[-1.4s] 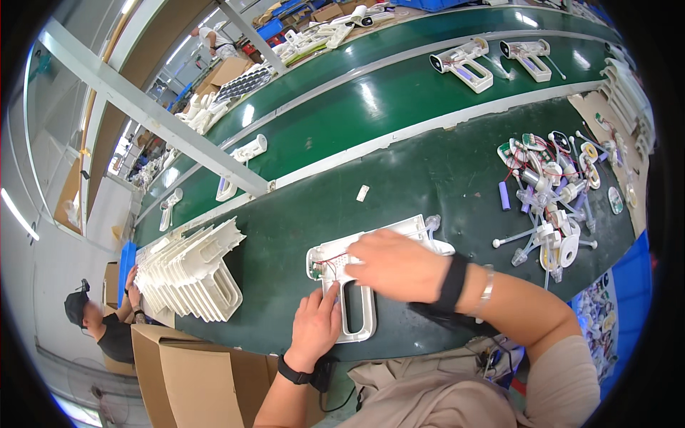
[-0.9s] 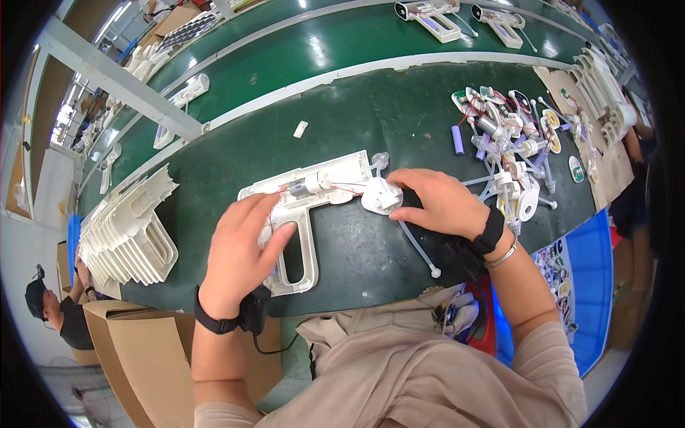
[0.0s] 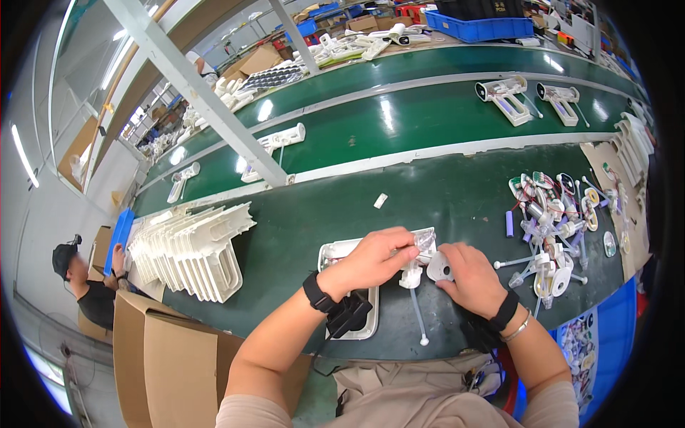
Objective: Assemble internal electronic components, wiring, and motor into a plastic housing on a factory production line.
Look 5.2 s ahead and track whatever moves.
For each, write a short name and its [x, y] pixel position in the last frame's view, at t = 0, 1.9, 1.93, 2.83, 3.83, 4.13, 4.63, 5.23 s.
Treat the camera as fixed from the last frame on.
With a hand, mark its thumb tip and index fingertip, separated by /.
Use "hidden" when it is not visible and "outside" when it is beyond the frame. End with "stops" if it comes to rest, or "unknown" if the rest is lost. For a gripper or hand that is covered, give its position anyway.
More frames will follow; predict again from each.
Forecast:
white plastic gun housing half: [359, 273] [365, 270] [365, 270] [382, 266] [386, 261] [387, 260] [390, 264] [379, 270]
wired motor, pump and battery assembly: [412, 262] [387, 249] [385, 249] [394, 243] [400, 239] [403, 237] [406, 240] [388, 250]
left hand: [416, 250]/[409, 249] [374, 253]/[367, 230] [371, 257]/[362, 232] [376, 272]/[372, 235] [380, 271]/[373, 234] [383, 272]/[374, 236] [388, 275]/[377, 238] [367, 281]/[363, 243]
right hand: [440, 285]/[443, 251] [433, 237]/[433, 215] [435, 236]/[435, 214] [450, 221]/[449, 205] [449, 213]/[451, 208] [450, 210]/[457, 209] [455, 211]/[460, 207] [432, 221]/[446, 217]

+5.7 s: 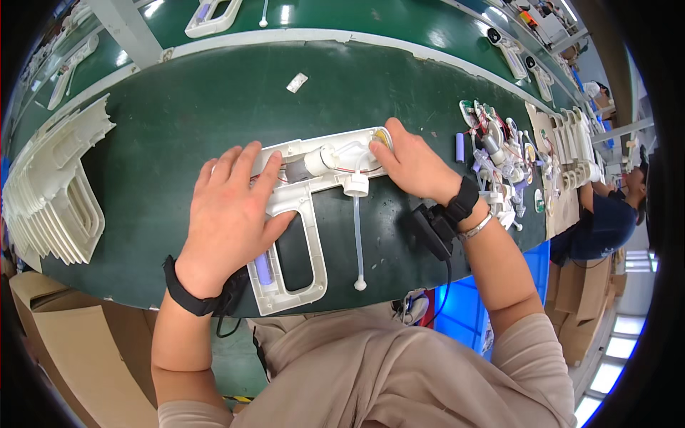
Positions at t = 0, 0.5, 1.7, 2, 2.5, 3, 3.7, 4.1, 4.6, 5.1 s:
white plastic gun housing half: [300, 193] [292, 186] [299, 202] [301, 197] [290, 187] [297, 197] [302, 200] [301, 209] [297, 205] [271, 149]
wired motor, pump and battery assembly: [312, 164] [308, 150] [352, 159] [353, 152] [303, 152] [304, 165] [313, 161] [311, 171] [314, 168] [286, 125]
left hand: [279, 211]/[277, 155] [281, 209]/[275, 155] [334, 163]/[335, 155] [335, 164]/[333, 156] [264, 193]/[264, 168] [277, 204]/[272, 195] [301, 188]/[306, 146] [304, 192]/[308, 148] [302, 183]/[303, 148] [283, 239]/[229, 183]
right hand: [373, 144]/[389, 140] [376, 178]/[368, 154] [371, 188]/[355, 175] [369, 195]/[352, 179] [323, 176]/[308, 157] [313, 180]/[311, 161] [334, 203]/[336, 196] [334, 205]/[335, 196] [330, 197]/[337, 191] [324, 173]/[328, 162]

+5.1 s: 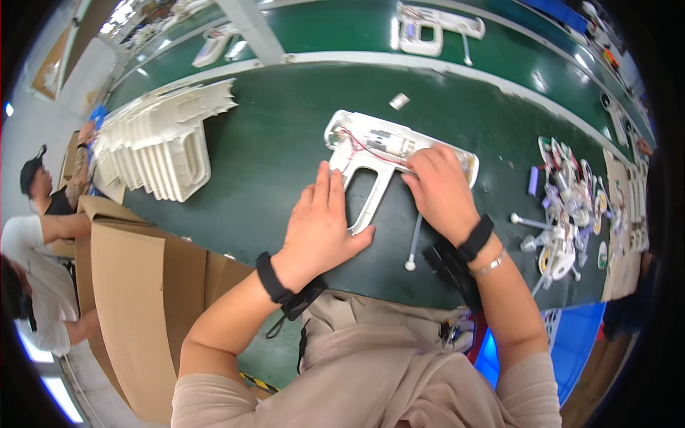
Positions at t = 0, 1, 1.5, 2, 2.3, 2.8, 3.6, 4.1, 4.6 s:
white plastic gun housing half: [372, 158] [321, 16] [294, 21] stops
wired motor, pump and battery assembly: [390, 143] [339, 2] [310, 7] stops
white plastic gun housing half: hidden hidden [189, 129] [358, 182] [387, 174] [390, 182] [383, 175] stops
wired motor, pump and battery assembly: hidden hidden hidden [585, 198] [585, 198] [572, 201] [580, 184] [595, 218] [529, 95]
left hand: [365, 230]/[332, 171] [331, 24]/[308, 17] [213, 111]/[204, 86] [381, 184]/[388, 130] [424, 176]/[440, 123] [435, 191]/[448, 159] [562, 228]/[579, 181] [600, 215]/[594, 178] [597, 52]/[589, 44]
right hand: [412, 180]/[416, 171] [403, 230]/[407, 223] [421, 215]/[425, 212] [469, 282]/[473, 276] [607, 219]/[606, 217] [589, 208]/[593, 208] unknown

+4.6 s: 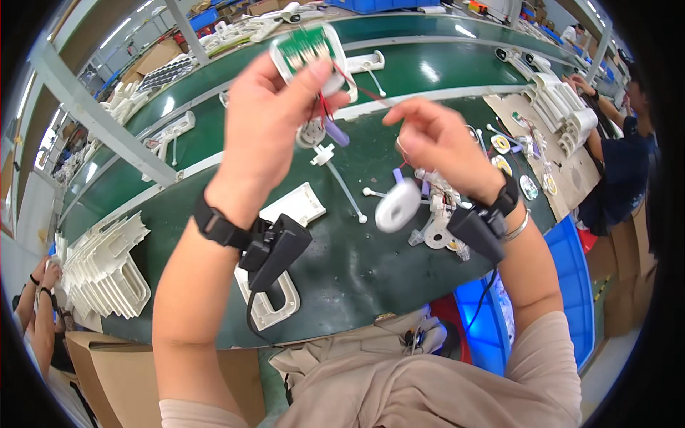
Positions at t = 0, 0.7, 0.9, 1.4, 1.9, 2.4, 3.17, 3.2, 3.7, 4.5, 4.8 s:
white plastic gun housing half: [273, 241] [273, 241] [273, 241] [273, 241] [273, 241] [254, 257] [258, 262] [258, 262] [256, 264] [264, 240] [264, 240]
wired motor, pump and battery assembly: [316, 131] [324, 193] [324, 209] [309, 254] [269, 226] [262, 237] [256, 246] [257, 245] [254, 249] [271, 243] [279, 230]
left hand: [317, 59]/[323, 51] [262, 113]/[261, 104] [276, 132]/[262, 105] [225, 287]/[187, 237] [221, 264]/[216, 252] [218, 249]/[209, 230] [220, 259]/[209, 240] [220, 260]/[208, 240] [219, 262]/[208, 242] [232, 290]/[222, 270] [229, 283]/[218, 266]
right hand: [394, 138]/[390, 133] [293, 217]/[303, 199] [299, 229]/[305, 224] [299, 263]/[272, 202] [266, 240]/[266, 222] [262, 250]/[269, 234] [265, 244]/[266, 235] [264, 247]/[266, 235] [262, 254]/[265, 237] [227, 272]/[229, 257] [234, 266]/[227, 256]

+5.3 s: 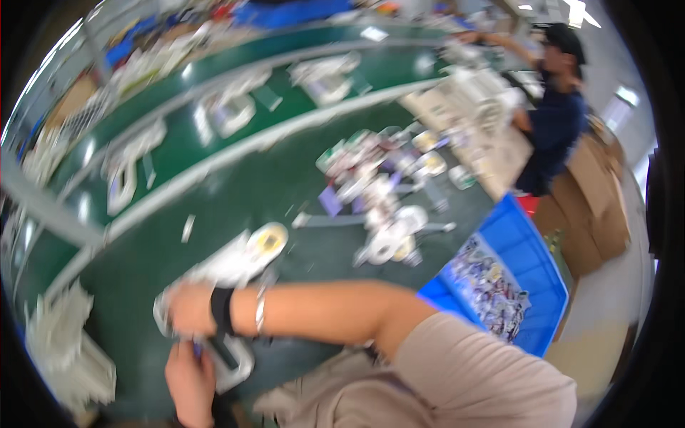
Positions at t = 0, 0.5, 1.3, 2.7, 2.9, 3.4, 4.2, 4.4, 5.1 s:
white plastic gun housing half: [214, 287] [214, 287] [214, 287] [218, 308] [215, 298] [229, 296] [232, 302] [236, 317] [247, 316]
wired motor, pump and battery assembly: [219, 280] [193, 302] [199, 304] [232, 264] [216, 280] [218, 278] [221, 283] [222, 300] [249, 275]
left hand: [203, 351]/[195, 348] [210, 349]/[200, 339] [215, 343]/[204, 326] [236, 276]/[227, 276] [210, 298]/[188, 268] [218, 313]/[199, 283] [220, 321]/[199, 289] [226, 333]/[203, 301] [244, 287]/[242, 287]
right hand: [194, 323]/[195, 320] [209, 307]/[206, 311] [207, 312]/[210, 310] [239, 269]/[226, 240] [243, 241]/[249, 221] [266, 231]/[285, 223] [267, 242]/[286, 230] [271, 274]/[283, 245] [270, 267]/[263, 264]

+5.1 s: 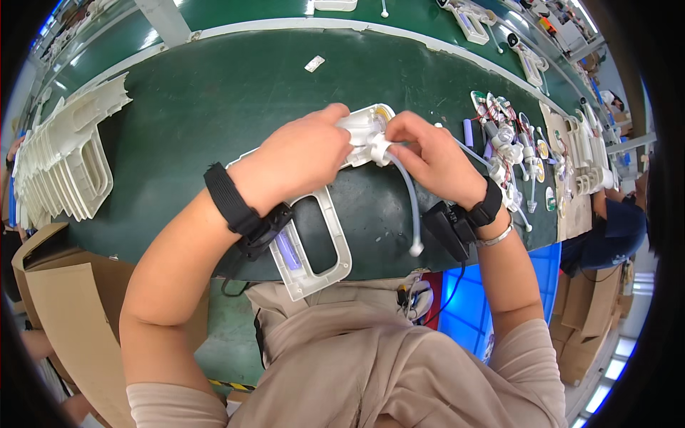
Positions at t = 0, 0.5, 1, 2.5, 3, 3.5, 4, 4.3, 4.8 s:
white plastic gun housing half: [310, 190] [314, 190] [298, 184] [297, 175] [294, 159] outside outside stops
wired motor, pump and battery assembly: [359, 144] [353, 138] [295, 158] [309, 146] [306, 129] outside outside stops
white plastic gun housing half: hidden hidden hidden hidden hidden hidden [99, 111] [80, 141] [306, 167]
left hand: [340, 156]/[335, 154] [334, 148]/[329, 149] [278, 187]/[270, 148] [308, 265]/[277, 222] [297, 243]/[260, 189] [269, 14]/outside [237, 62]/[231, 25] [114, 116]/[102, 84] [330, 154]/[321, 104]
right hand: [392, 149]/[386, 141] [374, 175]/[365, 153] [336, 153]/[323, 131] [352, 180]/[344, 176] [348, 168]/[331, 153] [340, 187]/[339, 171] [346, 185]/[345, 170] [351, 174]/[351, 163] [416, 152]/[414, 145]

